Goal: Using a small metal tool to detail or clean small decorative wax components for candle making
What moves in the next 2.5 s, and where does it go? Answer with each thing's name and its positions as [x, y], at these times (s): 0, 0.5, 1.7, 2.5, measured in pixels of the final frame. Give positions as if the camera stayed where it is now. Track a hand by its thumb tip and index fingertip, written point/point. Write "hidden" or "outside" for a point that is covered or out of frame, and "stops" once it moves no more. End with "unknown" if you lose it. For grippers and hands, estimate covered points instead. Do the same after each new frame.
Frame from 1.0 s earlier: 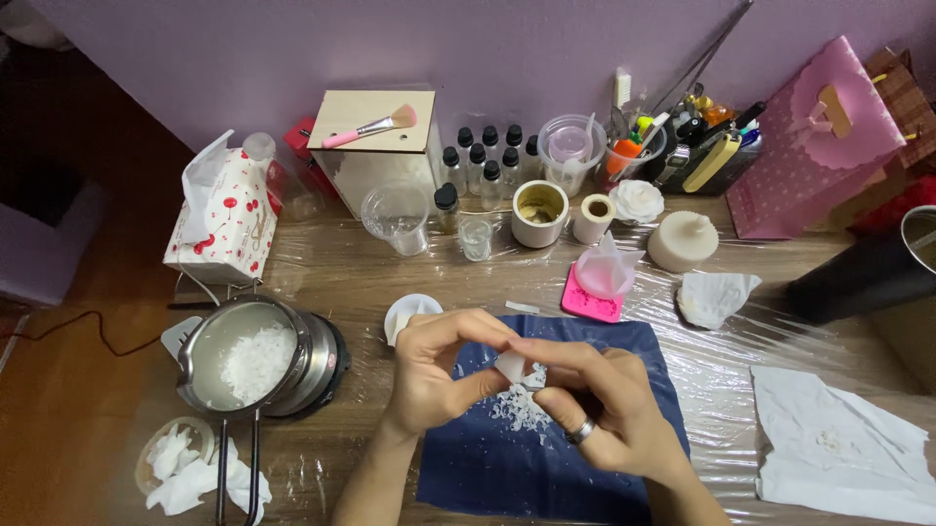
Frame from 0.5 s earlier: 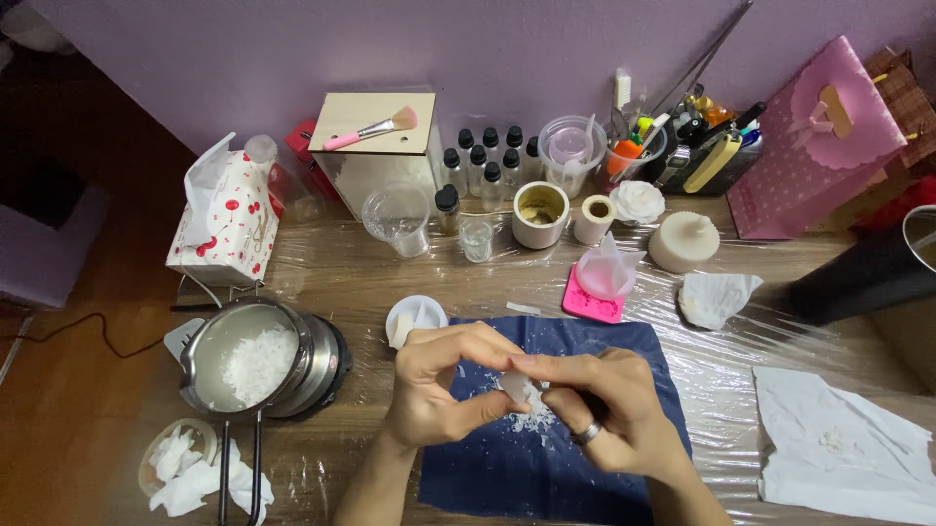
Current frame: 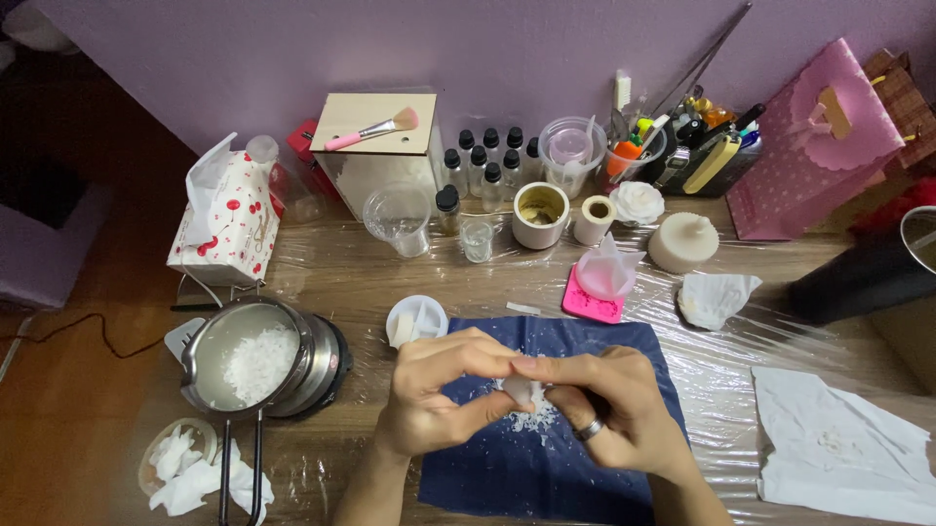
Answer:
small white wax piece: [518, 390] [514, 368] [513, 353] [511, 370]
left hand: [529, 400]/[513, 378] [519, 372]/[507, 355] [519, 388]/[519, 339] [490, 383]/[526, 356]
right hand: [557, 383]/[521, 367] [543, 393]/[516, 347] [578, 384]/[530, 334] [546, 395]/[517, 352]

